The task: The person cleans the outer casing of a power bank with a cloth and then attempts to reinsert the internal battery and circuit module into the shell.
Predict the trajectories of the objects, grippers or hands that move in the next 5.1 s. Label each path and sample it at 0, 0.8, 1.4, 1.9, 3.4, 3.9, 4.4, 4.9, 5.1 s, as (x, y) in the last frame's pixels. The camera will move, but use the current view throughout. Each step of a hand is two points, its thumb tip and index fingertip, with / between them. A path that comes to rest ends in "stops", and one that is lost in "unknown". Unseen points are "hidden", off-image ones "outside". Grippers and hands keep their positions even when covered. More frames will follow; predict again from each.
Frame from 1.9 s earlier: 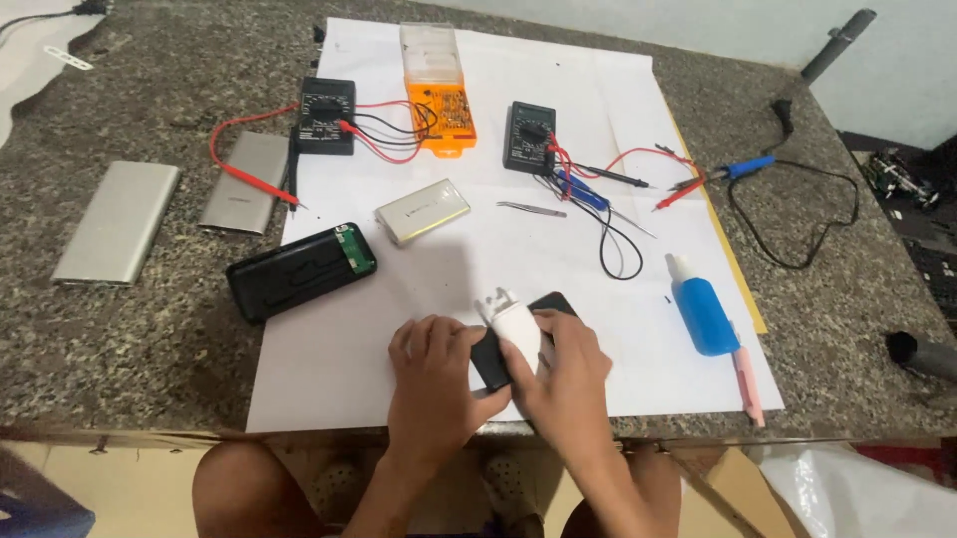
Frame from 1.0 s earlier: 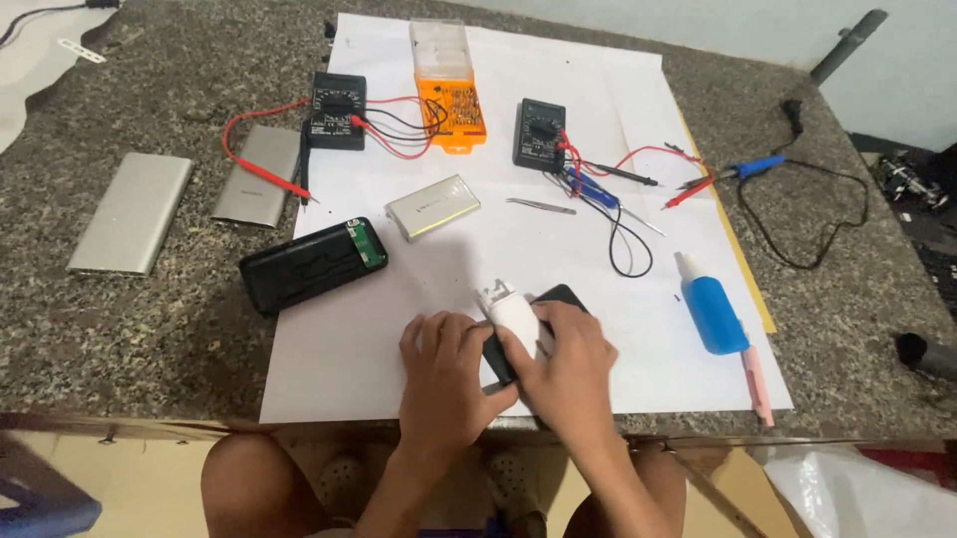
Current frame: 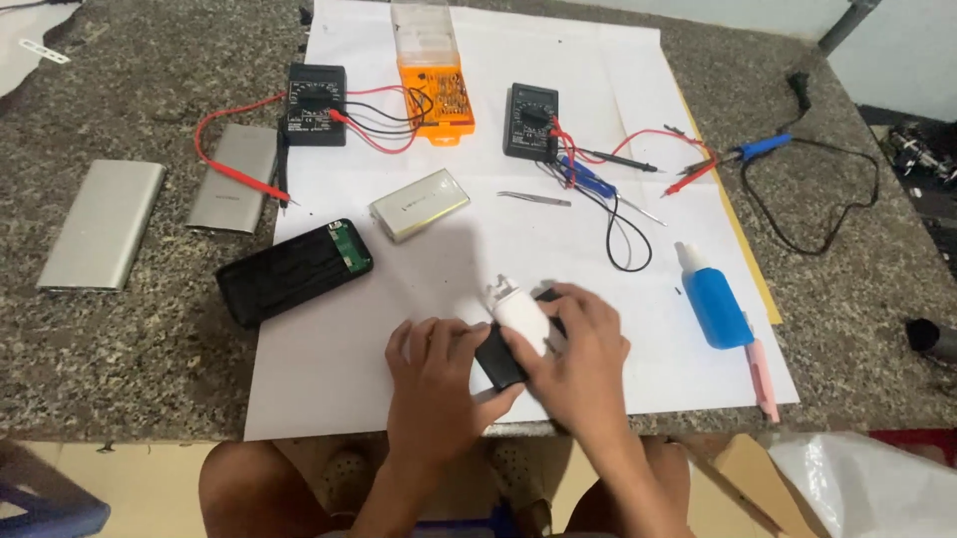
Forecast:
white cleaning brush tool: (525, 324) (525, 338) (590, 298) (528, 332) (517, 334) (532, 318) (567, 288) (569, 315) (521, 345)
right hand: (509, 332)/(538, 310) (509, 351)/(534, 326) (576, 304)/(616, 296) (511, 339)/(547, 336) (499, 345)/(542, 339) (514, 329)/(552, 323) (553, 294)/(590, 296) (555, 320)/(574, 310) (508, 361)/(544, 347)

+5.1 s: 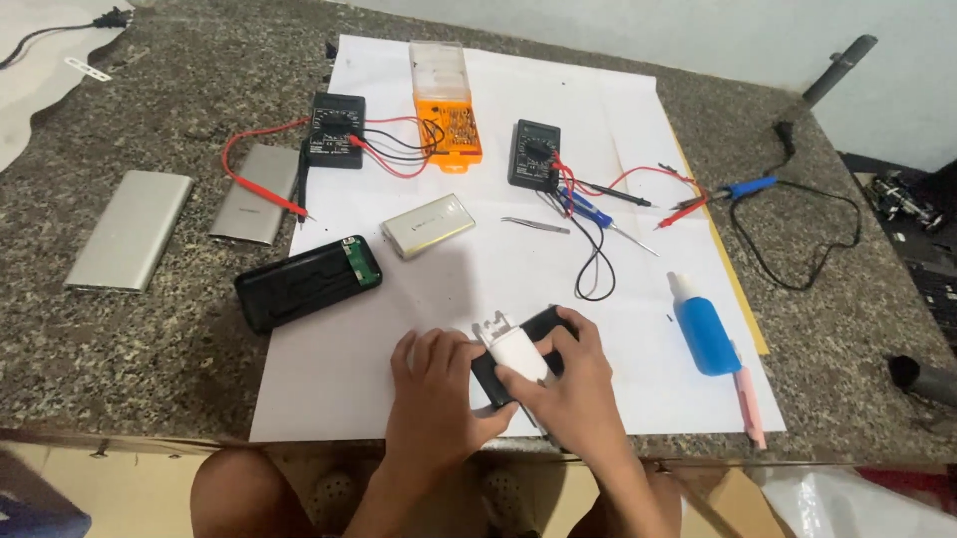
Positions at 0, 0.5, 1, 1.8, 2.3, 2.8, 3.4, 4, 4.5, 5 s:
white cleaning brush tool: (519, 359) (548, 335) (527, 374) (562, 352) (546, 362) (538, 374) (592, 338) (534, 353) (531, 349) (556, 336)
right hand: (506, 374)/(541, 362) (535, 341)/(573, 334) (515, 392)/(545, 379) (551, 367)/(581, 361) (535, 385)/(561, 374) (526, 391)/(553, 379) (578, 337)/(596, 330) (519, 365)/(549, 351) (516, 362)/(537, 340) (543, 342)/(575, 308)

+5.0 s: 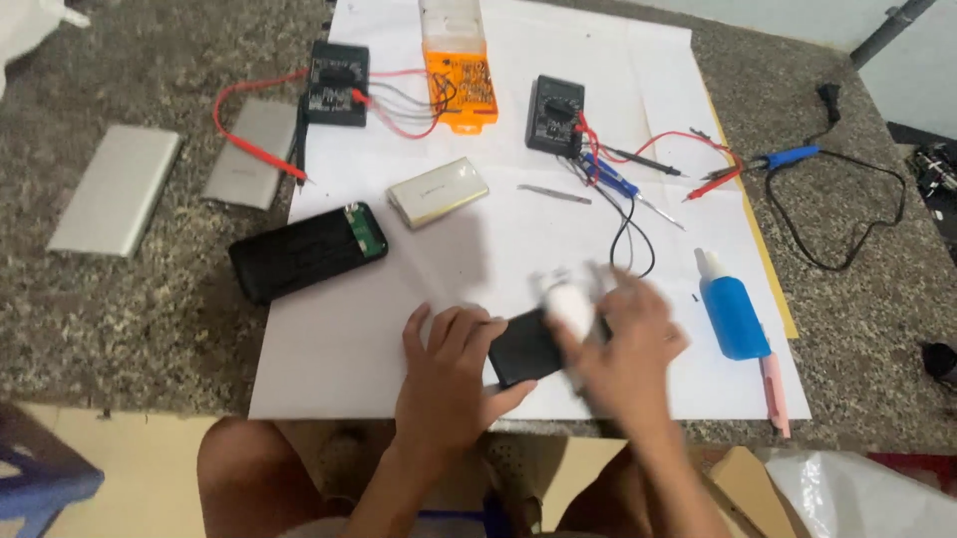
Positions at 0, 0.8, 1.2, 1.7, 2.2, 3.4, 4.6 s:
flat black power bank cover: (544, 342) (540, 341) (544, 341) (540, 342) (539, 340) (532, 360) (531, 355)
white cleaning brush tool: (571, 318) (529, 327) (590, 310) (597, 318) (590, 303) (606, 359) (534, 343)
right hand: (557, 324)/(594, 289) (511, 334)/(551, 331) (574, 298)/(610, 310) (582, 317)/(611, 314) (572, 295)/(611, 298) (610, 325)/(616, 366) (515, 348)/(556, 343)

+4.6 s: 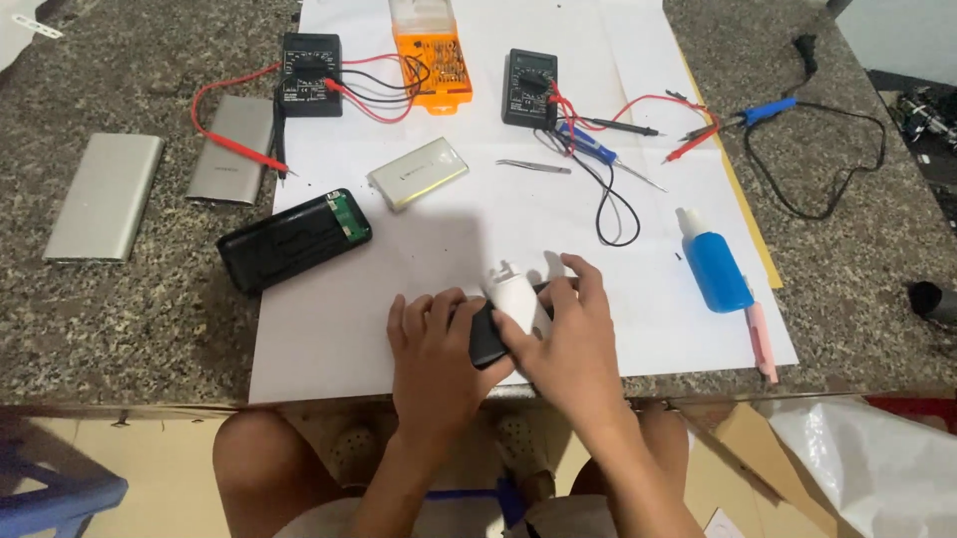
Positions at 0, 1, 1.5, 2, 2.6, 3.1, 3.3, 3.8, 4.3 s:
flat black power bank cover: (519, 321) (513, 326) (521, 321) (489, 338) (517, 321) (511, 336) (511, 334) stops
white cleaning brush tool: (520, 309) (514, 314) (567, 290) (503, 299) (572, 295) (529, 325) (539, 320) (582, 299) (627, 307)
left hand: (508, 334)/(476, 308) (506, 333)/(475, 312) (524, 357)/(475, 311) (507, 349)/(470, 314) (524, 357)/(470, 311) (509, 371)/(474, 315) stops
right hand: (501, 315)/(542, 308) (494, 323)/(538, 313) (548, 294)/(587, 288) (488, 311)/(533, 269) (557, 297)/(584, 259) (514, 340)/(548, 320) (522, 330)/(559, 319) (568, 305)/(602, 308) (610, 312)/(646, 319)

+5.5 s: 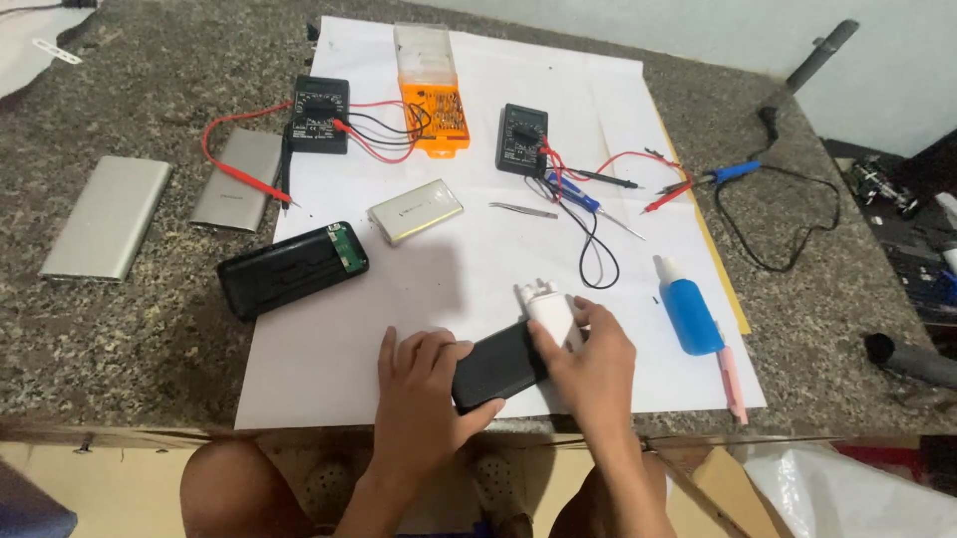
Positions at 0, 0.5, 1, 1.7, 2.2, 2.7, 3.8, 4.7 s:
white cleaning brush tool: (550, 326) (502, 343) (544, 322) (503, 342) (556, 318) (509, 363) (503, 353) (567, 319)
right hand: (535, 327)/(573, 315) (485, 349)/(529, 355) (529, 330)/(562, 328) (490, 359)/(526, 352) (541, 318)/(573, 306) (496, 382)/(525, 371) (486, 368)/(523, 361) (552, 310)/(593, 318)

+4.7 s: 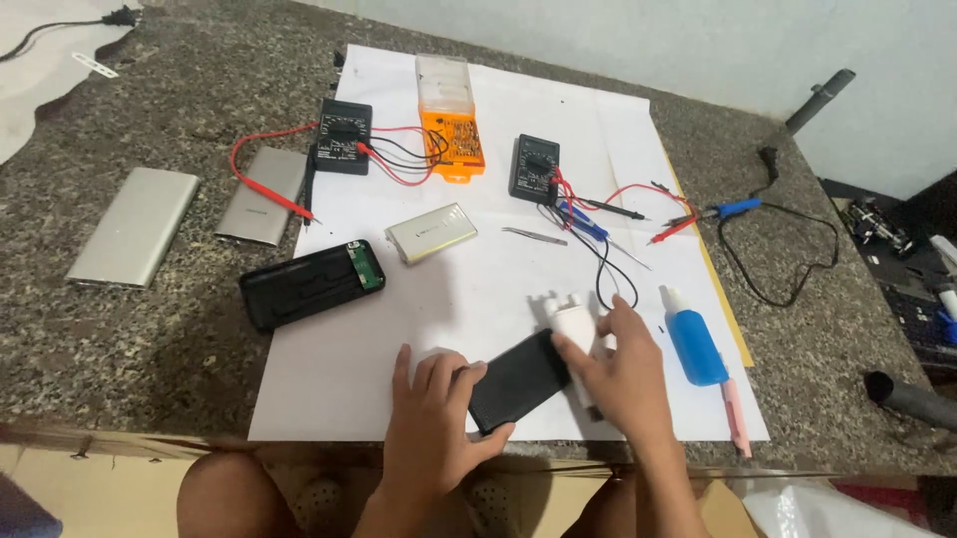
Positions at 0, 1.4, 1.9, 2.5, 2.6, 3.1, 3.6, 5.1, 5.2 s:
white cleaning brush tool: (576, 344) (532, 387) (622, 359) (561, 364) (583, 356) (603, 413) (579, 363) (586, 350) (574, 353)
left hand: (509, 426)/(478, 372) (507, 421)/(481, 368) (504, 424)/(479, 369) (522, 465)/(522, 448) (497, 413)/(477, 384) (521, 426)/(492, 306) (486, 371)/(509, 366) (465, 380)/(459, 422) (469, 377)/(485, 408)
right hand: (561, 335)/(601, 345) (517, 401)/(549, 394) (610, 343)/(634, 362) (557, 340)/(568, 361) (584, 334)/(585, 352) (610, 383)/(578, 390) (567, 373)/(591, 340) (579, 352)/(600, 322) (566, 357)/(587, 324)

